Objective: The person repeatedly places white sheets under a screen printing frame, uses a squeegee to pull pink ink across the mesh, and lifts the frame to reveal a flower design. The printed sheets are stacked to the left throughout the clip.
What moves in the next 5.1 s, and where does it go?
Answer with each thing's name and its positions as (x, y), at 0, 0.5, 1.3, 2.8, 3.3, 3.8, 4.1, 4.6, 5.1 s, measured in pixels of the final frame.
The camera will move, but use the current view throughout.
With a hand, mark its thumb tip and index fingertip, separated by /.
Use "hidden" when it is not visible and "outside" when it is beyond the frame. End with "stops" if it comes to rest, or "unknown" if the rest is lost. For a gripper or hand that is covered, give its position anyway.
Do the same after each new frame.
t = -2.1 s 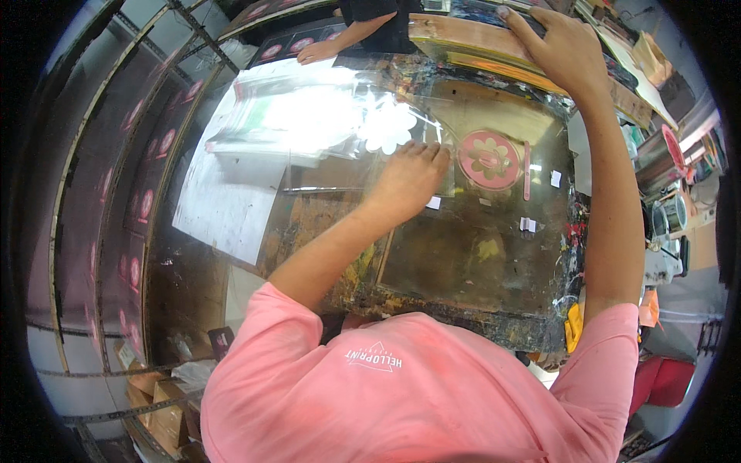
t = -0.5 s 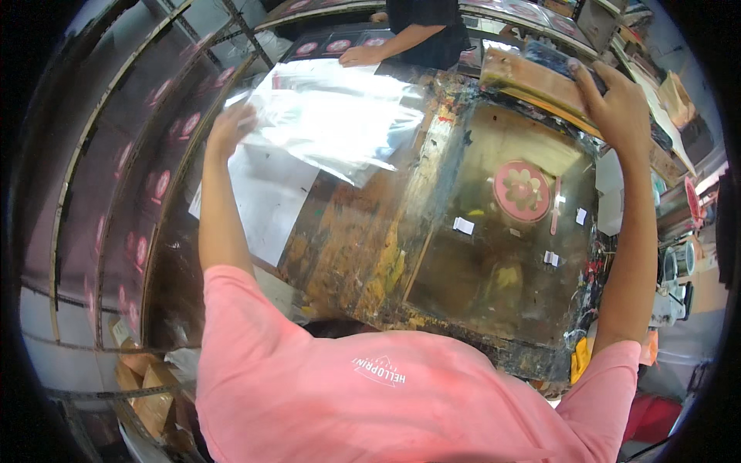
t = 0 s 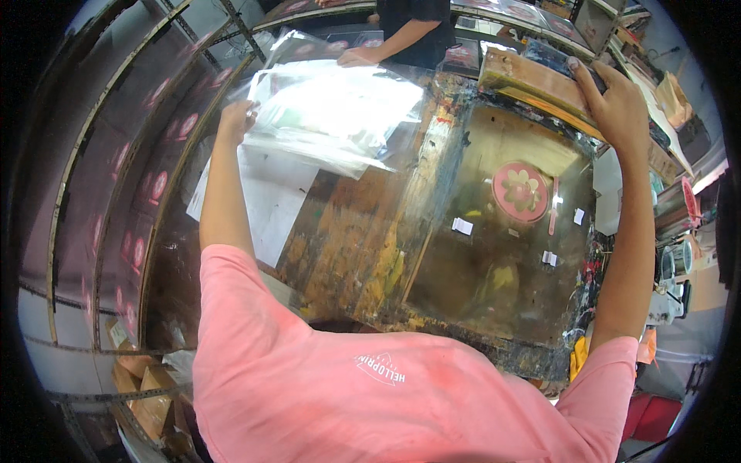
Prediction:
wooden screen printing frame: (559, 93) (559, 99) (563, 97) (570, 116) (557, 115) (566, 123) (545, 159) (523, 185) (525, 182)
long dark squeegee: (585, 73) (585, 76) (583, 79) hidden hidden hidden (558, 184) (516, 238) (536, 148)
clear plastic sheet with flower print: (336, 102) (346, 116) (344, 104) (500, 173) (511, 191) (517, 189) hidden hidden hidden
left hand: (251, 99)/(253, 102) (342, 161)/(330, 146) (282, 63)/(284, 73) (532, 267)/(541, 212) (533, 294)/(548, 231) (532, 238)/(522, 190) (485, 190)/(464, 161) (460, 257)/(439, 211) (460, 254)/(441, 208)
right hand: (574, 68)/(591, 75) (573, 69)/(589, 66) (572, 72)/(591, 77) (568, 59)/(592, 81) (566, 48)/(593, 75) (567, 57)/(593, 76) (535, 173)/(555, 148) (502, 242)/(509, 224) (516, 149)/(524, 141)

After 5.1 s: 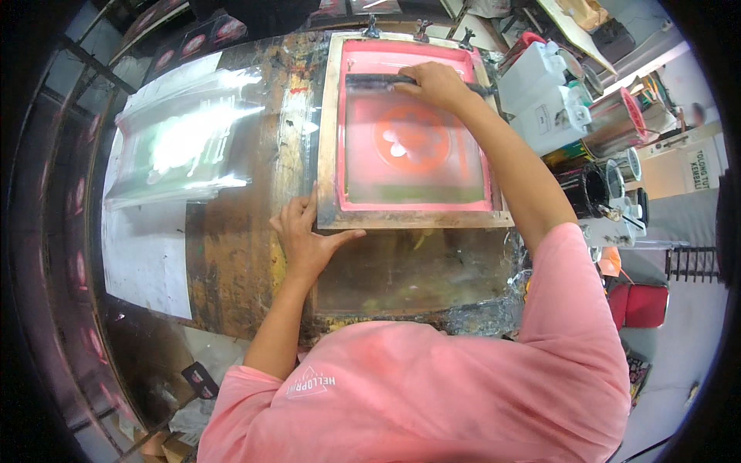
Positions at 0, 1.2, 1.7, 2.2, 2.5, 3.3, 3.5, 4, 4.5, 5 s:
wooden screen printing frame: (412, 130) (442, 37) (420, 19) (431, 29) (433, 35) (457, 46) (449, 43) (428, 44) (416, 45) (447, 49)
long dark squeegee: (419, 84) hidden outside outside outside (485, 10) hidden hidden hidden hidden
clear plastic sheet with flower print: hidden (403, 142) (223, 118) (144, 150) (144, 150) (144, 150) (144, 150) hidden hidden hidden
clear plastic sheet with flower print: hidden hidden hidden hidden (192, 140) (260, 131) (332, 134) (403, 135) (401, 146) (400, 144)
left hand: (360, 236)/(320, 193) (379, 192)/(338, 156) (151, 143)/(133, 128) (147, 159)/(127, 150) (213, 170)/(210, 158) (374, 159)/(363, 148) (426, 209)/(410, 161) (470, 242)/(455, 172) (474, 247)/(456, 186) (472, 241)/(455, 189)
right hand: (393, 93)/(402, 81) outside outside outside outside/(471, 2) outside outside outside outside outside

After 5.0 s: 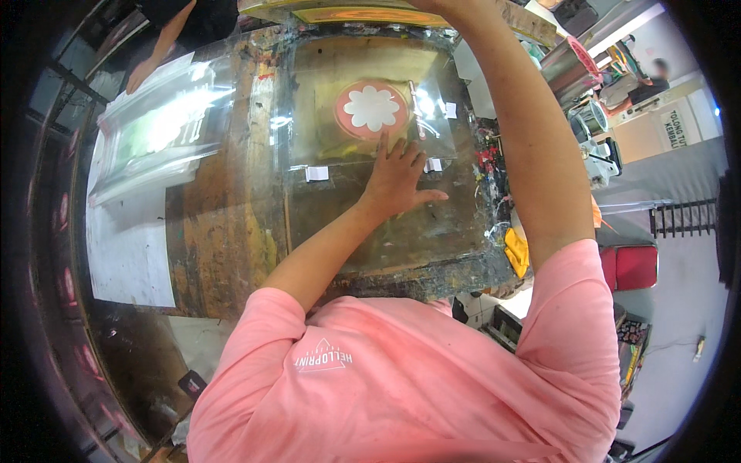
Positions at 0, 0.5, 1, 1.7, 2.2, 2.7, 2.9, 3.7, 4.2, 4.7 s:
wooden screen printing frame: (388, 12) (387, 40) (372, 97) (360, 16) (363, 9) (378, 66) (372, 94) (371, 105) (374, 100) (385, 35)
long dark squeegee: hidden (404, 10) (387, 98) hidden hidden (392, 84) (384, 106) (377, 91) (389, 150) (406, 7)
left hand: (443, 198)/(420, 151) (326, 105)/(291, 81) (332, 192)/(278, 154) (415, 193)/(387, 132) (413, 210)/(393, 156) (314, 143)/(279, 112) (329, 193)/(292, 166) (327, 209)/(292, 183) (325, 194)/(289, 171) (339, 149)/(283, 108)
right hand: outside (358, 6)/outside (377, 108)/(371, 95) outside outside (368, 92)/(372, 71) (371, 111)/(360, 99) (357, 101)/(359, 84) (364, 162)/(377, 144) (367, 1)/(408, 10)

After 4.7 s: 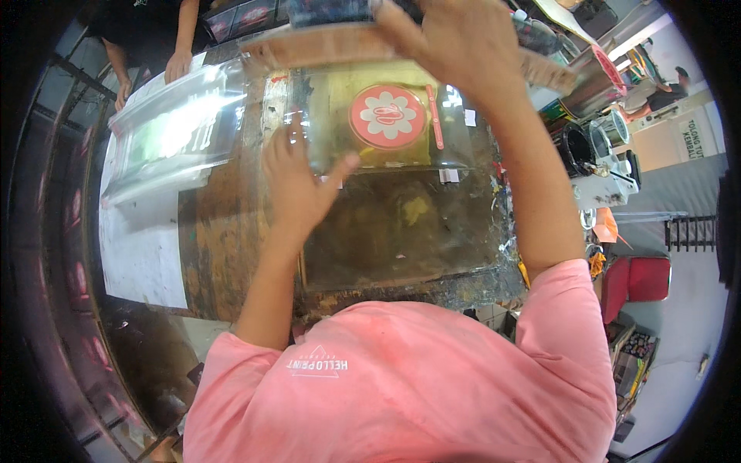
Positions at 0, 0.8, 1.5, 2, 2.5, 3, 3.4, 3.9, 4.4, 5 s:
wooden screen printing frame: (399, 44) outside outside (400, 0) (379, 18) (347, 20) (322, 24) (387, 64) (389, 108) (386, 102)
long dark squeegee: (423, 14) outside outside outside hidden hidden hidden (417, 50) (403, 178) (400, 119)
clear plastic sheet with flower print: (377, 120) (237, 113) (83, 138) (83, 138) (83, 138) hidden hidden hidden hidden hidden
clear plastic sheet with flower print: hidden hidden (171, 137) (190, 114) (366, 115) (376, 118) (377, 120) (374, 126) hidden hidden
left hand: (353, 159)/(295, 116) (186, 137)/(165, 116) (212, 146)/(202, 133) (232, 115)/(228, 116) (438, 204)/(425, 136) (450, 209)/(434, 141) (449, 210)/(434, 144) (322, 115)/(292, 92) (346, 212)/(307, 180) (348, 208)/(300, 164)
right hand: (379, 7)/(425, 16) outside outside outside outside unknown

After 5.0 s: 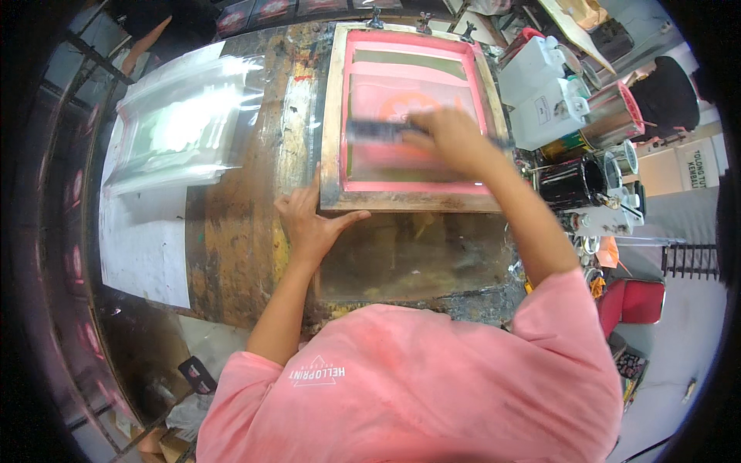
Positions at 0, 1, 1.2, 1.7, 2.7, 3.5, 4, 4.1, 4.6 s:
wooden screen printing frame: (413, 116) (449, 27) (439, 15) (433, 22) (460, 25) (429, 33) (437, 35) (445, 35) (444, 41)
long dark squeegee: (426, 134) hidden hidden outside outside hidden hidden hidden hidden
clear plastic sheet with flower print: hidden (407, 116) (296, 111) (167, 108) (167, 108) hidden hidden hidden hidden
clear plastic sheet with flower print: hidden hidden hidden hidden (228, 119) (401, 128) stops
left hand: (366, 219)/(320, 170) (354, 132)/(323, 100) (219, 130)/(198, 109) (147, 159)/(126, 144) (323, 140)/(326, 130) (438, 230)/(429, 162) (441, 230)/(432, 171) (443, 229)/(435, 171) (366, 185)/(322, 142)
right hand: (402, 136)/(412, 124) outside outside outside outside outside outside outside outside

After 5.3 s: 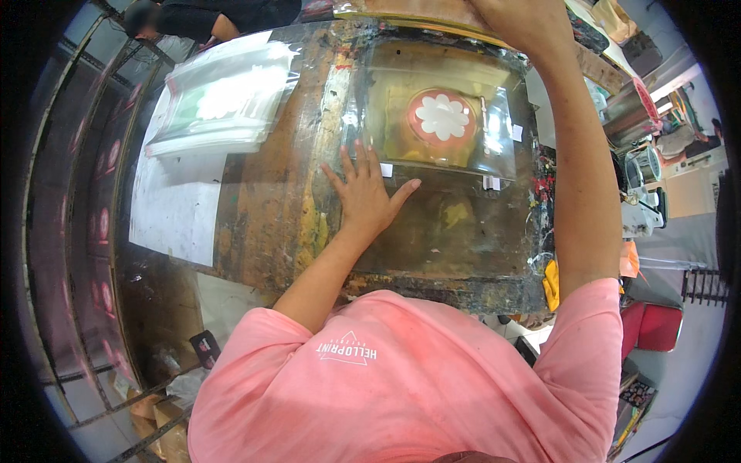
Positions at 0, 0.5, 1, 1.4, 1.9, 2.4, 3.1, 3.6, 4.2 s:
wooden screen printing frame: (469, 23) (469, 8) (462, 11) (470, 31) (457, 20) (478, 32) (439, 110) (441, 107) (453, 92)
long dark squeegee: (538, 19) outside outside (506, 2) (496, 9) (488, 16) (447, 52) (450, 148) (468, 140)
clear plastic sheet with flower print: (432, 119) (399, 97) (227, 97) (238, 91) (238, 91) (238, 91) hidden hidden hidden
left hand: (416, 184)/(367, 144) (333, 89)/(300, 73) (176, 122)/(151, 116) (475, 215)/(469, 160) (484, 221)/(473, 168) (410, 89)/(388, 71) (394, 204)/(354, 170) (389, 204)/(353, 167) (398, 148)/(363, 114)
right hand: outside outside outside outside outside outside (429, 54)/(431, 46) (428, 158)/(437, 143) (435, 137)/(455, 122)

